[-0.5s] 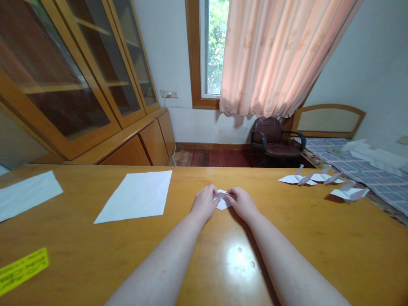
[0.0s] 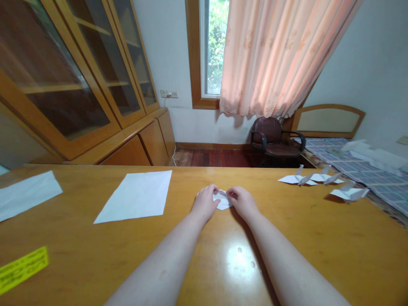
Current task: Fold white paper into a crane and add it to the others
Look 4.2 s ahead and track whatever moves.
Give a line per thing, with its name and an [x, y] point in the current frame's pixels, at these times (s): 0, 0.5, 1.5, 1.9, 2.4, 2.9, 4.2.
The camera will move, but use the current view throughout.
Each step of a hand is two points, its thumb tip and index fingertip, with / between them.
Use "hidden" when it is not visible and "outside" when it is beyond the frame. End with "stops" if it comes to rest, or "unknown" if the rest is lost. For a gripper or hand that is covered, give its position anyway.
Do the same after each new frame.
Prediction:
partly folded white paper crane: [222, 200] [222, 200] [223, 201] [223, 201] [220, 201] [218, 190] [220, 191]
left hand: [218, 200]/[218, 192] [218, 200]/[219, 194] [219, 200]/[220, 199] [219, 200]/[221, 199] [219, 199]/[218, 196] [228, 207]/[227, 191] [217, 197]/[202, 185]
right hand: [230, 196]/[227, 196] [230, 196]/[226, 197] [231, 197]/[227, 198] [227, 197]/[225, 197] [223, 199]/[218, 199] [225, 198]/[219, 193] [227, 195]/[229, 185]

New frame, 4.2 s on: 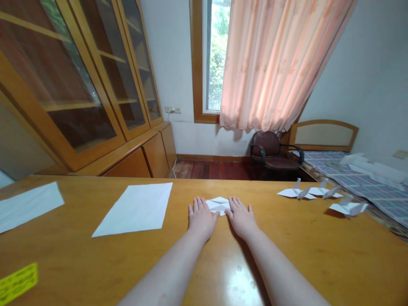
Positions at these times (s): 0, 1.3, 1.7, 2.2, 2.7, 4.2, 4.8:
left hand: [217, 210]/[202, 198] [220, 214]/[218, 206] [213, 213]/[219, 206] [213, 211]/[218, 210] [211, 211]/[218, 208] [222, 214]/[223, 206] [220, 213]/[226, 211]
right hand: [227, 209]/[229, 198] [224, 215]/[227, 208] [230, 211]/[224, 210] [220, 214]/[215, 211] [221, 209]/[216, 212] [229, 211]/[221, 210] [229, 212]/[224, 212]

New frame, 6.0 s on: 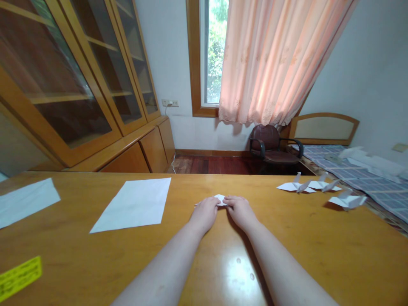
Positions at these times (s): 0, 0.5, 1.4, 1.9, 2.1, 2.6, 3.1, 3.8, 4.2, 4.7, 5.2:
right hand: [227, 205]/[220, 203] [227, 204]/[224, 203] [231, 206]/[226, 208] [224, 206]/[225, 208] [223, 204]/[226, 208] [226, 205]/[228, 208] [227, 204]/[230, 206] [227, 204]/[228, 206] [227, 204]/[228, 206] [227, 205]/[228, 206] [228, 205]/[225, 203]

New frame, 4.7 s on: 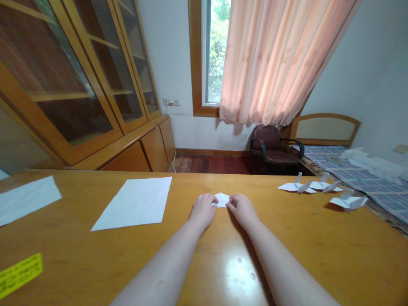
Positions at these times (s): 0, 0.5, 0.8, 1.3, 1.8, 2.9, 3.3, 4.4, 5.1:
left hand: [215, 206]/[217, 203] [211, 204]/[218, 200] [211, 203]/[217, 198] [208, 202]/[214, 194] [224, 208]/[226, 210] [214, 203]/[218, 199] [217, 204]/[220, 201] stops
right hand: [228, 204]/[229, 206] [228, 204]/[226, 202] [229, 203]/[223, 200] [229, 202]/[222, 199] [229, 202]/[222, 199] [224, 206]/[222, 207] [220, 213]/[219, 204] [225, 209]/[220, 206] [220, 210]/[222, 210]

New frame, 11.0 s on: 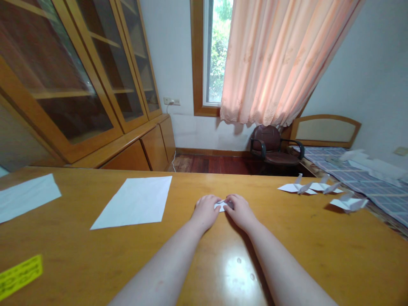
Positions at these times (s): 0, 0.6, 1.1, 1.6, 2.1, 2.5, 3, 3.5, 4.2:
left hand: [220, 207]/[221, 202] [219, 207]/[221, 202] [220, 207]/[220, 203] [217, 205]/[220, 205] [217, 207]/[222, 207] [221, 209]/[224, 208] [227, 218]/[226, 199] [227, 216]/[223, 197] [226, 209]/[226, 200]
right hand: [226, 206]/[225, 204] [225, 207]/[224, 205] [225, 207]/[224, 205] [225, 207]/[227, 202] [227, 205]/[229, 206] [228, 203]/[225, 202] [227, 207]/[222, 195] [226, 207]/[227, 195] [230, 203]/[229, 195]

